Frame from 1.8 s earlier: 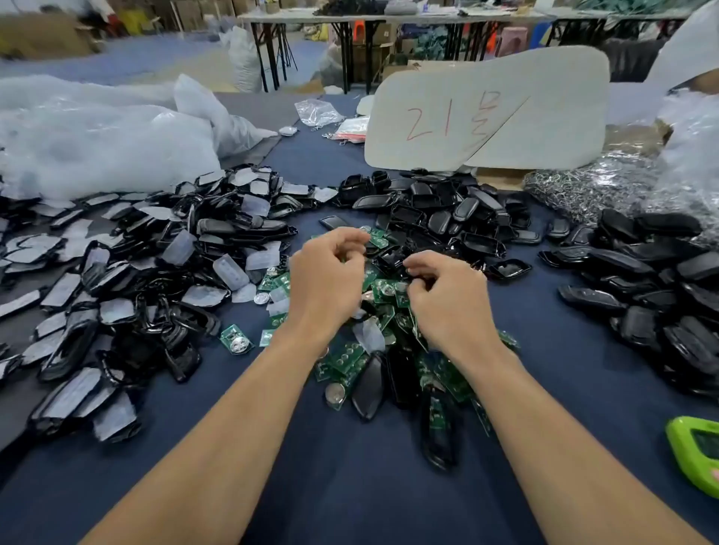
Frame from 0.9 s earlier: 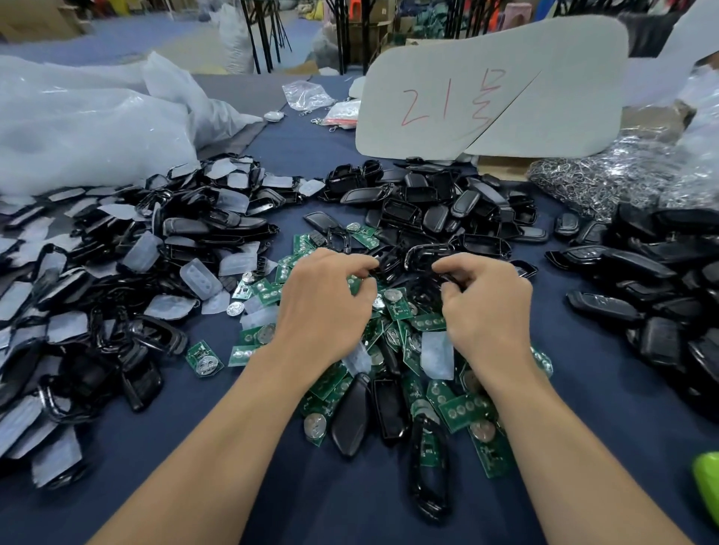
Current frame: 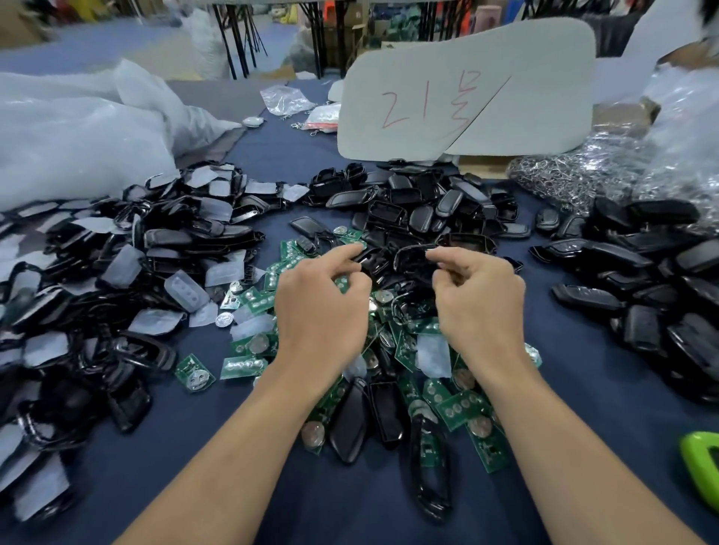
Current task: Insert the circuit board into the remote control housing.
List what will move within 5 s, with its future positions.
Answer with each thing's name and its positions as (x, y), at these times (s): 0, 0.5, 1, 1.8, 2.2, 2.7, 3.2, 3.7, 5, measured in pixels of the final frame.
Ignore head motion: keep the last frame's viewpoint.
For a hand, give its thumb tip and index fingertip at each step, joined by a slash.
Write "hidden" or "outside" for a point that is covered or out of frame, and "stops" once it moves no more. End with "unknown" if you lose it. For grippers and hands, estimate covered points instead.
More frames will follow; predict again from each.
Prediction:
black remote housing shell: hidden hidden (353, 235) (340, 257) (333, 259) (357, 240) (361, 251) (365, 258) (361, 262)
green circuit board: hidden hidden hidden (389, 277) (375, 253) (373, 255) (364, 261) (371, 266) (367, 270)
left hand: (352, 273)/(362, 241) (309, 257)/(311, 230) (353, 243)/(339, 207) (330, 258)/(339, 238) (329, 256)/(337, 238) (360, 277)/(360, 247) (348, 268)/(365, 244) (349, 269)/(371, 243) (364, 281)/(365, 263)
right hand: (441, 269)/(427, 247) (393, 214)/(399, 193) (349, 259)/(351, 227) (386, 285)/(397, 276) (383, 256)/(394, 255) (385, 248)/(392, 250) (370, 255)/(380, 251) (377, 254)/(383, 254) (372, 247)/(382, 244)

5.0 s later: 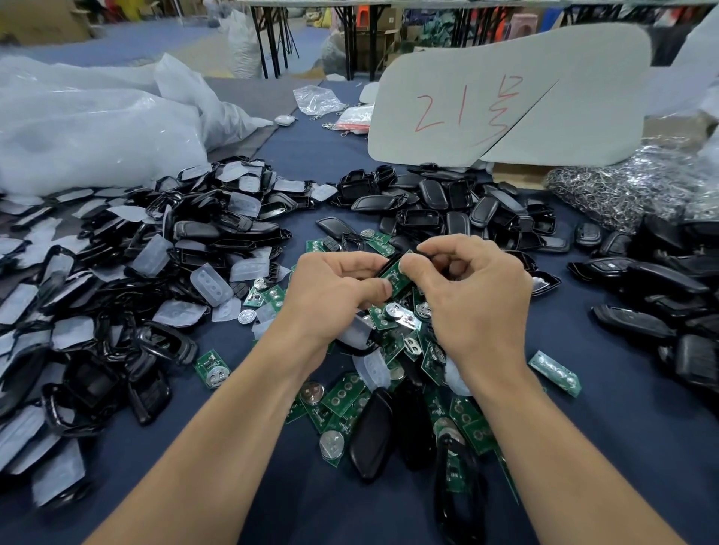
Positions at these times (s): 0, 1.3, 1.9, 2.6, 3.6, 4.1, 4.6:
black remote housing shell: (390, 269) (399, 266) (400, 265) (386, 262) (376, 246) (391, 267) (396, 267)
green circuit board: (395, 278) (402, 267) (403, 268) hidden (412, 251) (397, 270) (402, 267)
left hand: (391, 288)/(395, 270) (402, 286)/(392, 267) (394, 285)/(384, 271) (357, 264)/(374, 244) (359, 261)/(371, 239) (370, 267)/(386, 258) (375, 267)/(395, 257)
right hand: (403, 254)/(414, 251) (411, 256)/(420, 266) (405, 262)/(413, 259) (402, 266)/(395, 251) (416, 264)/(424, 262) (409, 263)/(404, 254) (416, 260)/(413, 256)

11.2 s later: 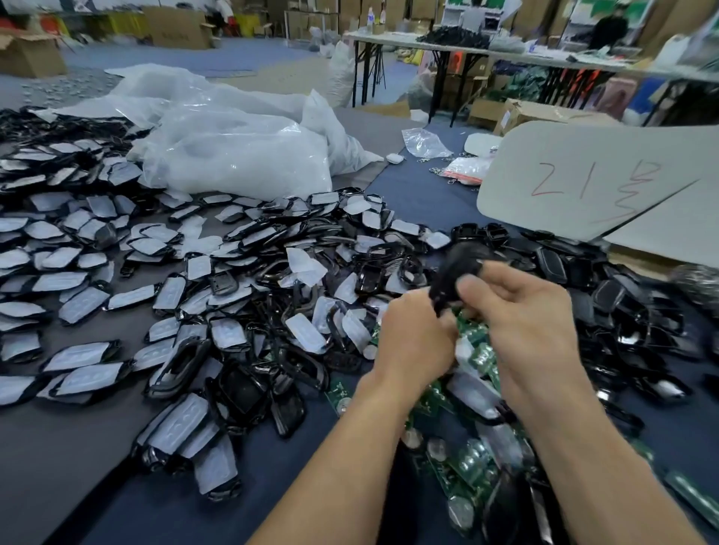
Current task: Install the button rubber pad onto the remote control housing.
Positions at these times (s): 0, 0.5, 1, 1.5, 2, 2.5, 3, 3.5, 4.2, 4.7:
black remote housing shell: hidden (464, 298) (468, 295) (462, 291) (466, 295) (462, 298) (480, 293) (487, 300) (489, 309) (499, 317)
green circuit board: hidden (465, 297) (467, 295) (460, 290) (466, 295) (459, 297) (477, 292) (488, 300) hidden hidden
black remote cover with rubber pad: (456, 273) (503, 319) (509, 321) (511, 313) (504, 317) (494, 329) (505, 308) (498, 306) (497, 312) (505, 319)
right hand: (452, 282)/(450, 263) (491, 330)/(501, 318) (505, 334)/(507, 321) (513, 325)/(518, 326) (502, 330)/(508, 332) (491, 346)/(489, 307) (508, 321)/(494, 305) (490, 328)/(496, 299) (493, 333)/(497, 298) (495, 338)/(496, 300)

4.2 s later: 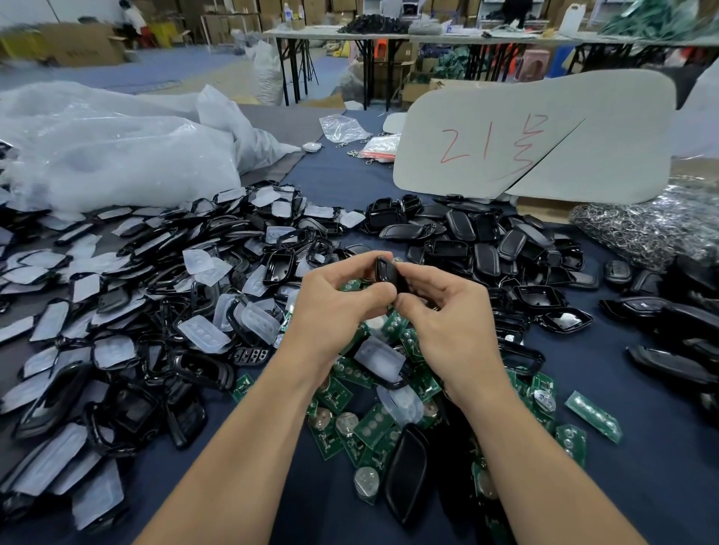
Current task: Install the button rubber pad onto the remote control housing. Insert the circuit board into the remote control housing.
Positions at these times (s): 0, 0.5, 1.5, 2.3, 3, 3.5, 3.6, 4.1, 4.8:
black remote housing shell: (386, 275) (394, 281) (389, 295) (385, 292) (534, 313) (659, 331) stops
black remote cover with rubber pad: (394, 276) (399, 282) (392, 293) (388, 290) (535, 310) (659, 327) stops
black plastic trim frame: hidden hidden hidden hidden hidden (458, 283) (454, 278) (485, 302) hidden
left hand: (393, 290)/(396, 255) (394, 285)/(394, 257) (394, 294)/(408, 276) (375, 260)/(404, 285) (398, 271)/(412, 285) (406, 286)/(422, 287) (404, 293)/(420, 290) (390, 301)/(406, 288) (401, 296)/(414, 275)
right hand: (395, 299)/(394, 263) (397, 302)/(389, 265) (407, 300)/(390, 281) (379, 318)/(374, 317) (518, 309)/(496, 271) (461, 287)/(477, 293) (458, 285)/(464, 290) (499, 275)/(502, 261) (502, 251)/(503, 255)

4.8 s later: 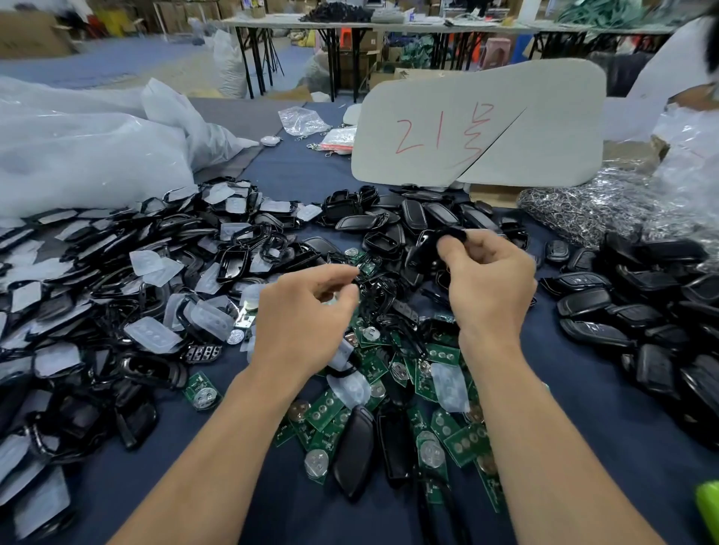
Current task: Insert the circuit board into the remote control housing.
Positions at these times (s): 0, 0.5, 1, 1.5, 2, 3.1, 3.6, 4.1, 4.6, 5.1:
black remote housing shell: (433, 247) (308, 269) (327, 263) (344, 270) (351, 281) (342, 274) (349, 281) (353, 290) stops
green circuit board: hidden hidden hidden (394, 275) (390, 260) hidden (365, 283) (360, 290) stops
left hand: (351, 285)/(362, 264) (311, 264)/(315, 251) (328, 279)/(328, 247) (346, 283)/(347, 252) (350, 289)/(346, 259) (327, 273)/(329, 261) (338, 279)/(348, 264) (346, 286)/(357, 270) (359, 291)/(356, 272) (350, 293)/(360, 277)
right hand: (444, 237)/(443, 240) (360, 315)/(353, 313) (378, 340)/(374, 325) (385, 264)/(392, 265) (375, 274)/(390, 260) (402, 257)/(408, 256) (375, 277)/(364, 268) (369, 284)/(372, 286) (374, 280)/(375, 282) (365, 287)/(365, 282)

